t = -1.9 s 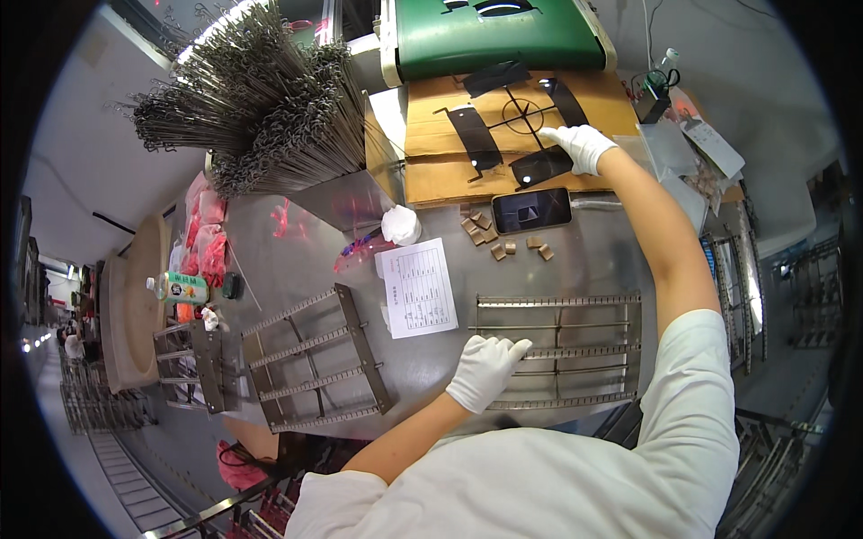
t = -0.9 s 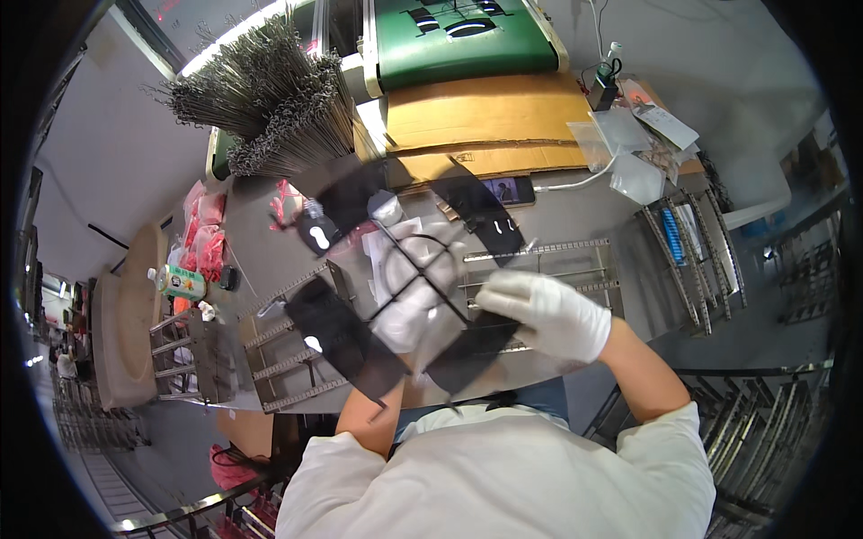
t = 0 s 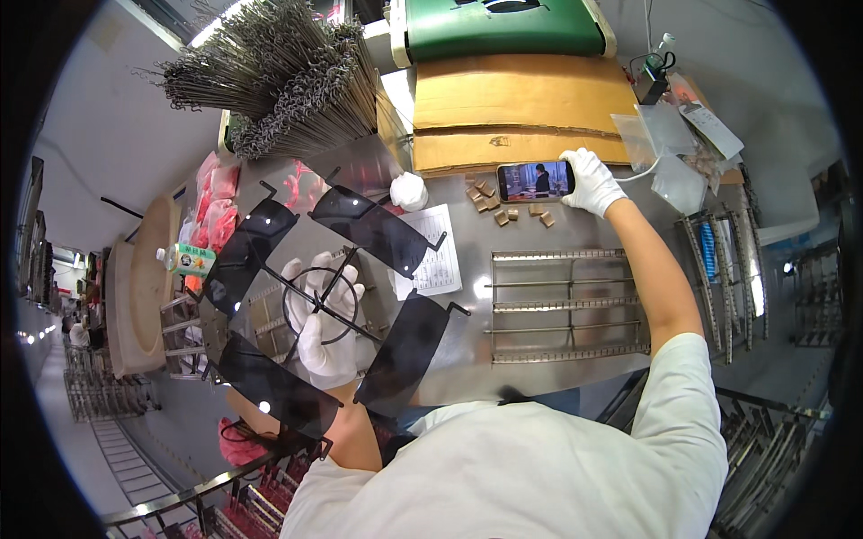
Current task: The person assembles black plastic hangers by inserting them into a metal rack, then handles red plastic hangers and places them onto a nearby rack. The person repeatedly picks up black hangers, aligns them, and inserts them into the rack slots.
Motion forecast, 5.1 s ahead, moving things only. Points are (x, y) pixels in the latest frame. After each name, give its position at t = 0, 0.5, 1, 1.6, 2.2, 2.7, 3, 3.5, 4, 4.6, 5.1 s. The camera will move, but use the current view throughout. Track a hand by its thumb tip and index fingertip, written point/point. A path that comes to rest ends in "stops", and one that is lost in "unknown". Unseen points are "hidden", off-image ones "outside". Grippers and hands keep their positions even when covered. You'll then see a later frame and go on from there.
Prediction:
black cross-and-ring plastic sprue: (320, 305) (318, 308) (311, 311) (375, 296) (292, 352) (328, 339) (332, 343) (380, 395) (327, 364) (352, 364) (336, 402)
dark curved lens: (405, 353) (408, 352) (404, 350) (472, 290) (516, 283) (509, 300) (507, 302) (504, 305) stops
dark curved lens: (374, 229) (367, 230) (349, 234) (422, 224) (321, 279) (365, 290) (383, 296) (454, 325) (527, 289) (509, 308) (509, 308)
dark curved lens: (249, 252) (244, 260) (231, 283) (266, 231) (187, 319) (215, 292) (220, 294) (308, 303) (290, 267) (328, 290) (554, 300)
dark curved lens: (274, 387) (276, 394) (283, 408) (284, 402) (252, 442) (267, 428) (264, 434) (272, 428) (222, 394) (243, 384) (246, 329)
left hand: (312, 319)/(297, 260) (316, 323)/(291, 262) (310, 321)/(276, 271) (405, 305)/(371, 240) (304, 373)/(254, 298) (336, 354)/(298, 268) (336, 364)/(309, 271) (369, 419)/(392, 323) (268, 375)/(335, 301) (295, 355)/(376, 313) (258, 370)/(377, 383)
right hand: (566, 197)/(564, 159) (566, 184)/(566, 142) (566, 187)/(570, 144) (487, 322)/(479, 265) (504, 301)/(500, 303) (490, 307)/(516, 239) (471, 319)/(493, 255) (448, 366)/(433, 298) (521, 278)/(510, 284) (494, 303)/(514, 230) (550, 285)/(533, 308)

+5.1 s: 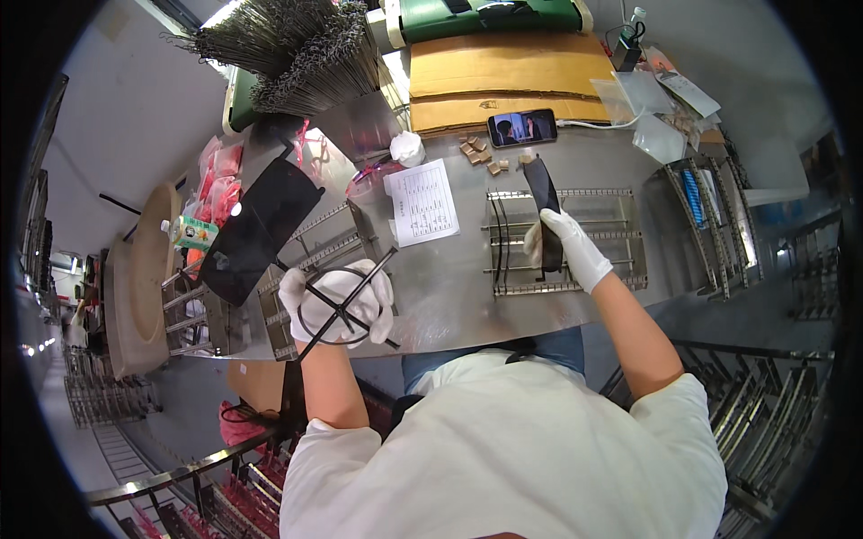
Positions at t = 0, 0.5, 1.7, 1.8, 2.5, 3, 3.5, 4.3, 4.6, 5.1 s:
black cross-and-ring plastic sprue: (341, 309) (366, 303) hidden hidden hidden hidden hidden hidden hidden hidden
dark curved lens: (545, 213) (519, 231) (511, 237) stops
dark curved lens: (260, 230) (279, 230) (526, 229) (527, 230) (536, 229) (517, 235) stops
pink plastic sprue with lens: hidden hidden (304, 149) (304, 149) (304, 149) (275, 156) (239, 261) (367, 268) (370, 258) (395, 190)
slotted metal rack: (317, 276) (317, 276) (317, 276) (317, 276) (317, 276) (317, 276) (317, 276) (321, 284) (325, 282) (346, 283)
left hand: (267, 275)/(383, 292) (306, 265)/(407, 291) (482, 149)/(482, 86) (427, 191)/(428, 158) (312, 168)/(299, 170) (258, 161)/(262, 162) (250, 244)/(272, 244) (375, 314)/(364, 319) (379, 314)/(372, 321) (411, 315)/(400, 318)
right hand: (541, 209)/(528, 235) (509, 224)/(516, 226) (519, 226)/(510, 241) (518, 229)/(518, 234) (526, 239)/(534, 226) (518, 219)/(542, 172) (431, 233)/(423, 179) (449, 247)/(444, 242) (449, 244)/(442, 241) (492, 185)/(467, 207)

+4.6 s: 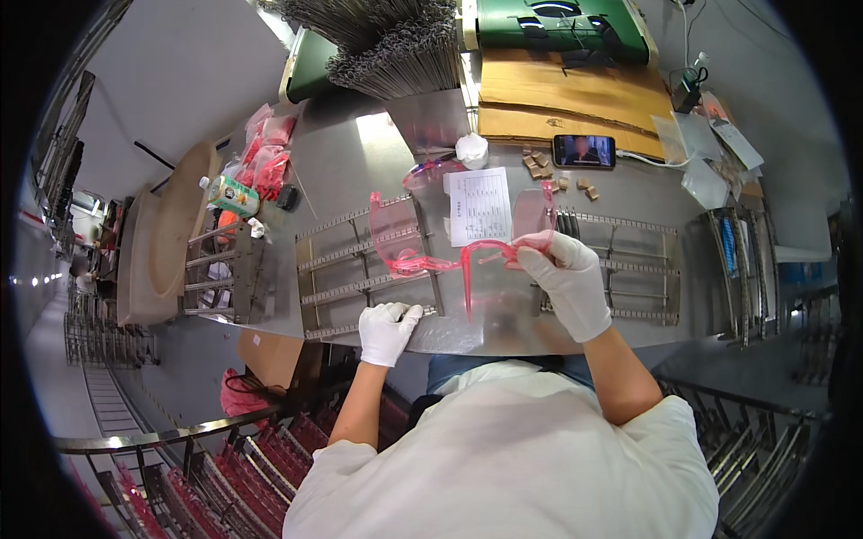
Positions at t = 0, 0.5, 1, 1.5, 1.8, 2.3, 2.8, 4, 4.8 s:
pink plastic sprue with lens: (465, 252) (490, 189) (463, 224) (410, 291) (408, 325) (226, 339) (228, 338) hidden hidden
pink translucent lens: hidden hidden hidden hidden (471, 325) (348, 273) (318, 267) (311, 265) (311, 265)
pink plastic sprue: hidden hidden hidden hidden hidden (320, 82) (320, 82) (366, 100) (283, 241)
slotted metal rack: (367, 267) (388, 272) stops
left hand: (420, 308)/(410, 315) (452, 315)/(439, 317) (451, 307)/(450, 304) (419, 309)/(417, 297) (412, 326)/(413, 319) (272, 334)/(290, 339) (269, 355)/(282, 358) (274, 295)/(276, 286) (357, 298)/(322, 256)
right hand: (520, 252)/(513, 248) (569, 203)/(542, 219) (536, 226)/(519, 233) (475, 311)/(473, 289) (452, 276)/(424, 292) (358, 264)/(353, 239) (330, 262)/(330, 265) (389, 113)/(390, 107) (398, 227)/(391, 212)

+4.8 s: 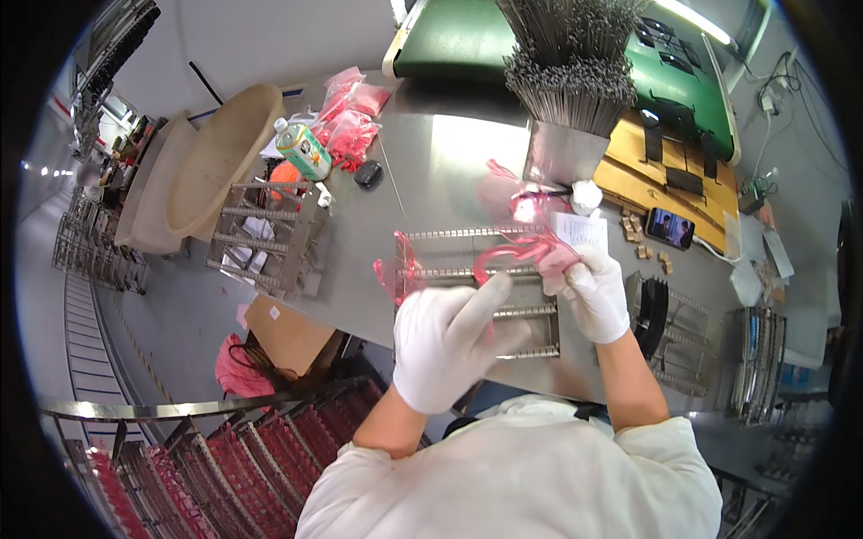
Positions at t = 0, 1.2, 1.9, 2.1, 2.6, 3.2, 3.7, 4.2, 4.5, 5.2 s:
pink plastic sprue: (499, 256) (462, 261) (513, 308) (347, 312) (294, 308) (339, 303) (387, 304) (259, 355) hidden hidden
pink translucent lens: hidden (495, 309) (539, 334) (455, 331) (423, 272) (411, 268) (419, 268) stops
pink translucent lens: hidden (407, 126) (409, 232) (323, 279) (316, 301) (333, 296) (351, 284) (480, 270) (446, 271) (432, 270)
left hand: (506, 329)/(507, 279) (380, 241)/(395, 228) (455, 289)/(450, 271) (365, 310)/(378, 311) (307, 332)/(323, 337) (329, 328)/(337, 332) (353, 340)/(358, 343) (246, 296)/(249, 285) (245, 227)/(231, 208) (524, 301)/(528, 286)
right hand: (575, 268)/(555, 246) (567, 289)/(553, 278) (533, 295)/(492, 276) (438, 304)/(422, 275) (419, 261)/(416, 262) (405, 254)/(415, 274) (423, 250)/(427, 271) (468, 263)/(465, 243) (437, 264)/(433, 255) (603, 227)/(592, 230)

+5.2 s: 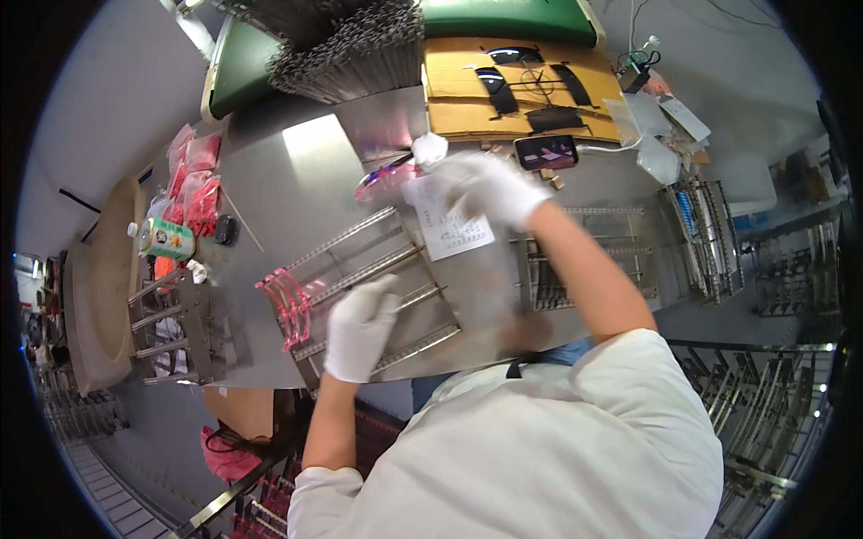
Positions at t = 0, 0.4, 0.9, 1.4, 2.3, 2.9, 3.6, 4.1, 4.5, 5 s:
black cross-and-ring plastic sprue: (534, 88) (534, 88) (540, 81) (580, 59) (356, 254) (326, 266) (295, 276) (522, 190) (394, 230) (406, 264)
dark curved lens: (554, 119) (554, 119) (546, 122) (566, 102) (466, 293) (438, 299) (412, 302) (537, 194) (581, 229) (548, 262)
dark curved lens: (572, 85) (572, 85) (579, 80) (619, 77) (432, 132) (392, 145) (362, 151) (520, 81) (500, 118) (495, 155)
dark curved lens: (514, 57) (514, 57) (528, 53) (577, 33) (238, 194) (213, 208) (184, 219) (357, 203) (232, 134) (250, 169)
dark curved lens: (496, 90) (496, 90) (502, 88) (534, 50) (308, 385) (287, 394) (265, 401) (512, 341) (292, 387) (309, 412)
left hand: (394, 298)/(392, 281) (503, 275)/(499, 267) (514, 282)/(500, 248) (501, 290)/(490, 256) (382, 261)/(299, 211) (344, 274)/(279, 232) (317, 272)/(263, 233) (527, 184)/(487, 143) (439, 265)/(379, 150) (455, 305)/(377, 188)
right hand: (446, 185)/(439, 192) (598, 149)/(592, 132) (574, 129)/(543, 108) (590, 120)/(572, 92) (567, 181)/(563, 141) (561, 157)/(563, 124) (565, 158)/(565, 121) (533, 228)/(526, 167) (584, 241)/(566, 210) (551, 257)/(539, 257)

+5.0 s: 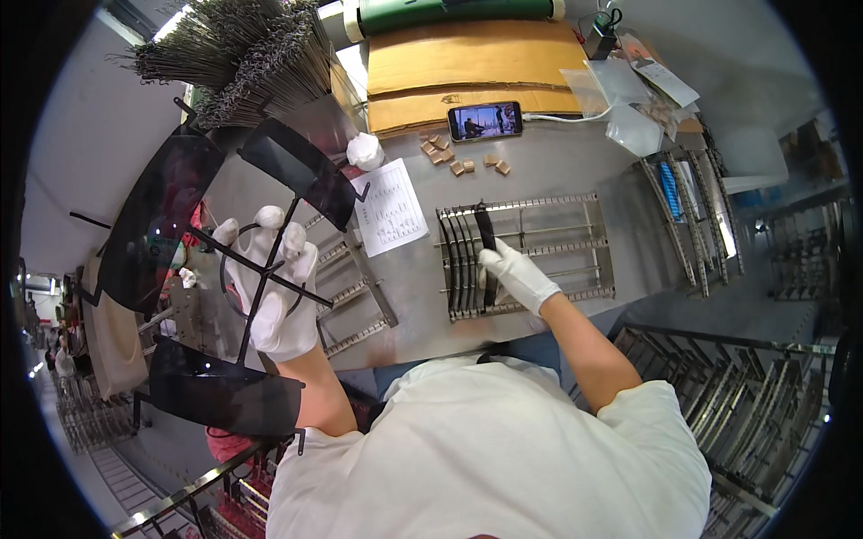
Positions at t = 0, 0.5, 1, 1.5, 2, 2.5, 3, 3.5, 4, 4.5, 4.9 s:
black cross-and-ring plastic sprue: (266, 272) (302, 260) (370, 309) (319, 288) (367, 284) (356, 286) (329, 336) (352, 328) (412, 353) (126, 254) hidden
dark curved lens: (302, 171) (332, 185) (441, 268) (502, 246) (502, 254) (491, 253) stops
dark curved lens: (160, 216) (196, 198) (323, 173) (281, 177) (354, 177) (348, 182) (531, 223) (508, 246) (503, 252) (498, 258) (498, 258)
dark curved lens: (224, 388) (242, 368) (255, 327) (212, 324) (251, 289) (240, 286) (250, 242) (261, 247) (415, 248) (528, 236) (509, 245)
left hand: (281, 308)/(228, 218) (315, 280)/(276, 194) (335, 323)/(398, 260) (273, 297)/(329, 227) (320, 266)/(390, 230) (294, 257)/(384, 236) (275, 302)/(386, 309) (289, 279)/(397, 292) (437, 294)/(453, 347) (127, 276)/(142, 166) (500, 140)/(502, 110)
right hand: (484, 247)/(480, 247) (452, 259)/(486, 204) (450, 295)/(437, 221) (493, 238)/(485, 263) (480, 248)/(500, 186) (461, 256)/(481, 194) (515, 241)/(504, 235) (494, 245)/(496, 240) (463, 287)/(441, 211) (530, 233)/(514, 245) (497, 246)/(509, 228)

